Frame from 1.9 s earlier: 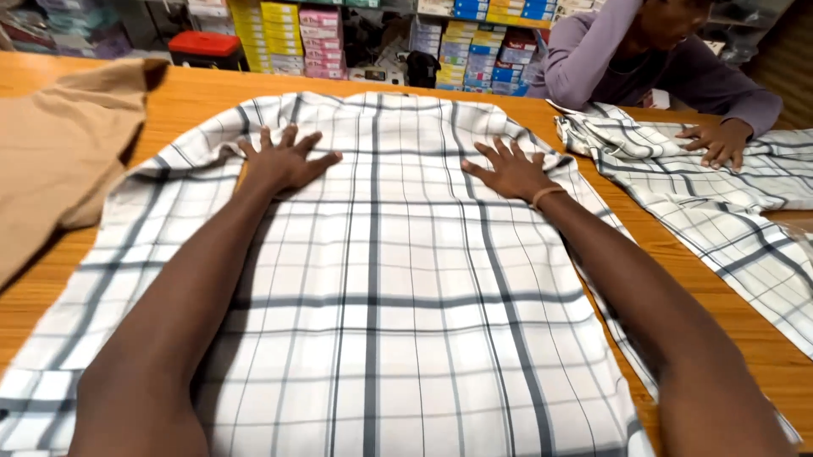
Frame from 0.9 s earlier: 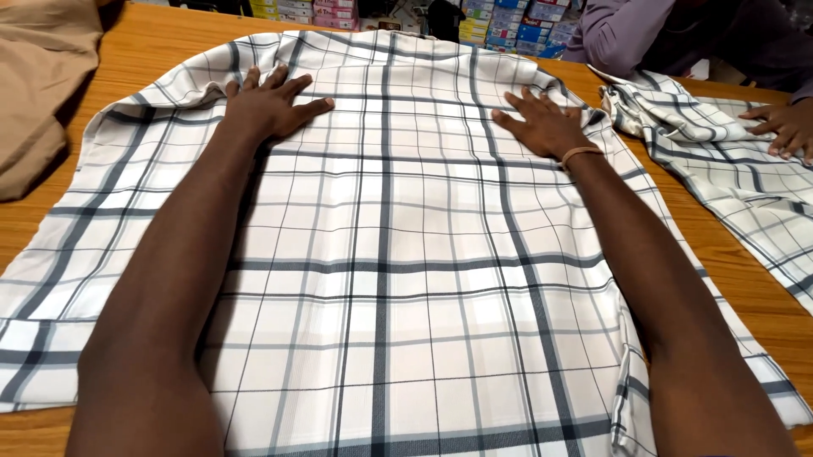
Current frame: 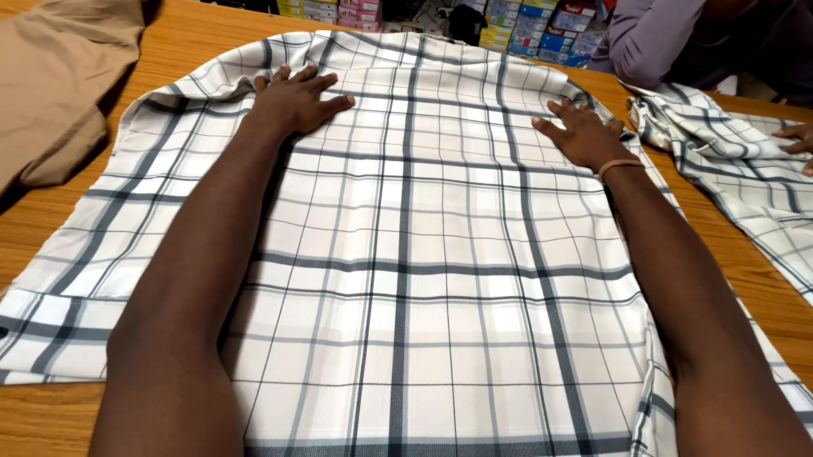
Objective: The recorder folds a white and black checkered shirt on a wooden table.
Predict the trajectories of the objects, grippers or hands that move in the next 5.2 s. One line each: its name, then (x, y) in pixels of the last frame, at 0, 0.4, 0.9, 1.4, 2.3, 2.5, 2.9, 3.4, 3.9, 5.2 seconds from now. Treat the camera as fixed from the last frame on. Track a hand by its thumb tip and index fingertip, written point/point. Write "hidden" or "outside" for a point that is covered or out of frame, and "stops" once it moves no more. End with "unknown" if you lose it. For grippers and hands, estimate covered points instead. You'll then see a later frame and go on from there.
left hand: (352, 102)/(332, 74) (352, 103)/(333, 74) (352, 100)/(334, 73) (353, 103)/(337, 72) (358, 106)/(337, 80) (357, 103)/(332, 76) (349, 98)/(327, 72) (349, 96)/(327, 72) (347, 97)/(325, 72) (498, 348)/(507, 280)
right hand: (534, 124)/(548, 105) (535, 123)/(549, 104) (535, 122)/(549, 104) (532, 121)/(544, 114) (536, 121)/(562, 111) (536, 123)/(555, 107) (533, 123)/(552, 109) (535, 123)/(552, 111) (534, 124)/(550, 112) (512, 153)/(517, 121)

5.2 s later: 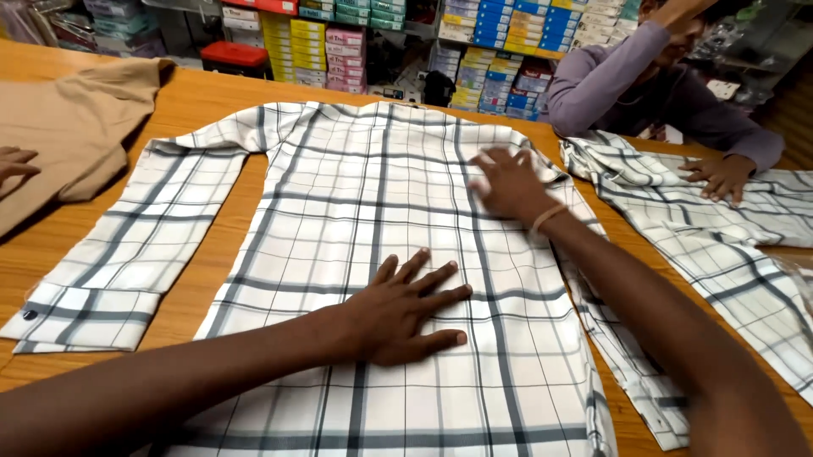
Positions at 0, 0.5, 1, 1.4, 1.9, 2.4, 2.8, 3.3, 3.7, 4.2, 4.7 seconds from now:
white and black checkered shirt: (400, 273) (400, 264) (400, 258) (403, 258) (405, 257) (401, 256) (404, 257) (403, 259) (403, 255) (404, 258) (410, 264)
left hand: (461, 339)/(469, 288) (457, 319)/(464, 273) (453, 318)/(458, 274) (453, 317)/(458, 274) (455, 322)/(460, 275) (455, 323)/(460, 277) (457, 324)/(461, 279) (471, 399)/(492, 321) (473, 452)/(531, 415) (470, 455)/(522, 430) (465, 341)/(473, 295)
right hand: (472, 189)/(475, 163) (442, 203)/(445, 178) (443, 204)/(446, 179) (443, 203)/(446, 180) (450, 200)/(458, 185) (404, 232)/(396, 203) (418, 220)/(414, 190) stops

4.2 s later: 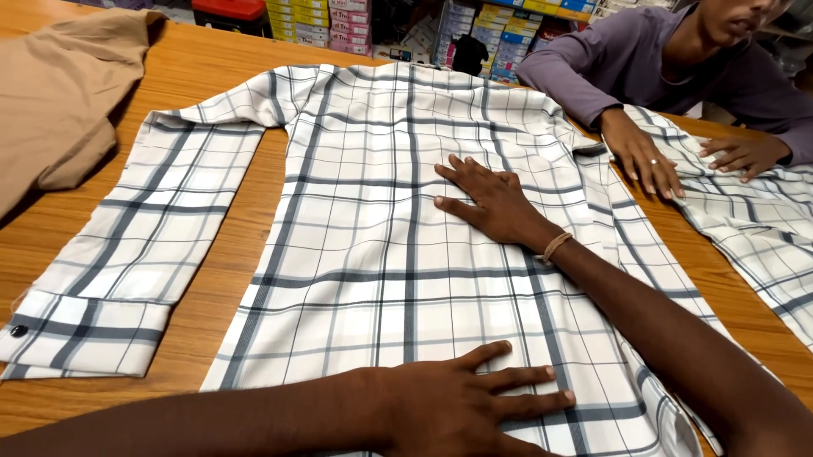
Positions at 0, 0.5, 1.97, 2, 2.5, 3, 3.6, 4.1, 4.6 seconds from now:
white and black checkered shirt: (426, 251) (431, 257) (430, 259) (430, 259) (436, 259) (433, 255) (420, 269) (423, 253) (383, 271)
left hand: outside (497, 356)/(504, 298) (488, 329)/(495, 283) (488, 330)/(495, 284) (487, 330)/(497, 284) (488, 331)/(500, 287) (476, 238)/(473, 167) (407, 113)/(399, 73) (249, 52)/(175, 10)
right hand: (442, 206)/(440, 169) (443, 210)/(441, 170) (441, 208)/(439, 172) (441, 208)/(439, 172) (456, 206)/(470, 182) (663, 326)/(693, 301) (616, 233)/(612, 174) (660, 384)/(683, 365) outside/(525, 427)

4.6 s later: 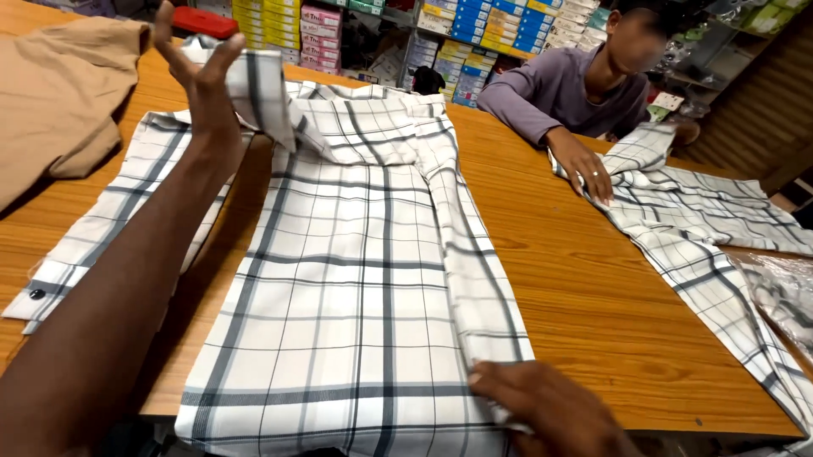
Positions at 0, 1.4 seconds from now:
left hand: (239, 54)/(170, 12) (389, 183)/(370, 165)
right hand: (517, 405)/(485, 371) (432, 306)/(413, 256)

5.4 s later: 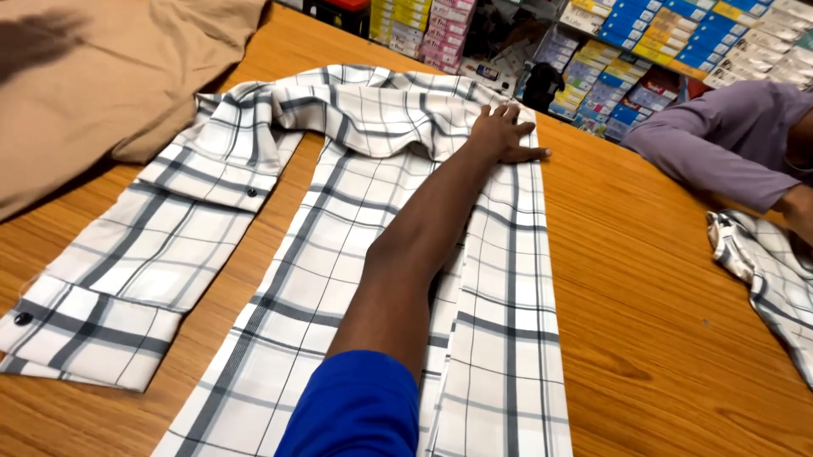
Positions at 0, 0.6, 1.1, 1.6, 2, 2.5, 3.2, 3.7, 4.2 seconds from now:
white and black checkered shirt: (400, 273) (394, 280) (398, 291) (401, 306) (398, 327) (420, 301) (418, 305) (408, 296) (405, 268)
left hand: (549, 159)/(532, 126) (546, 153)/(531, 129) (545, 153)/(536, 127) (548, 232)/(534, 193) (526, 274)/(515, 217) (542, 255)/(529, 204) (555, 218)/(534, 171) (554, 196)/(533, 157) (551, 160)/(538, 130)

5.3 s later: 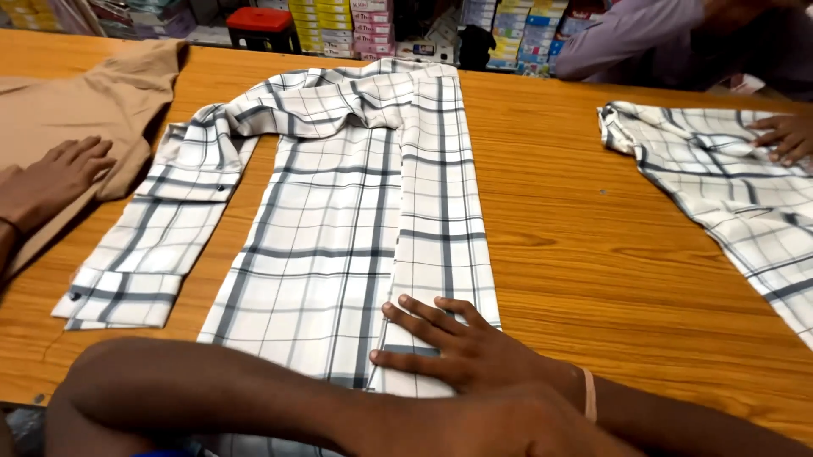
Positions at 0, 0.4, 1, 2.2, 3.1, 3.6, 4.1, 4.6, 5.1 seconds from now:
white and black checkered shirt: (362, 228) (364, 221) (360, 226) (361, 230) (367, 239) (365, 246) (375, 240) stops
left hand: (583, 370)/(580, 338) (95, 193)/(110, 174) (424, 385)/(435, 363) (507, 394)/(505, 310) outside/(566, 450) outside/(573, 450) outside/(552, 448) outside outside
right hand: (416, 395)/(376, 356) (421, 402)/(377, 345) (423, 402)/(380, 345) (492, 263)/(496, 244) (472, 298)/(466, 266) (416, 227)/(423, 178) (409, 152)/(424, 120) (406, 144)/(427, 112) (409, 145)/(428, 113)

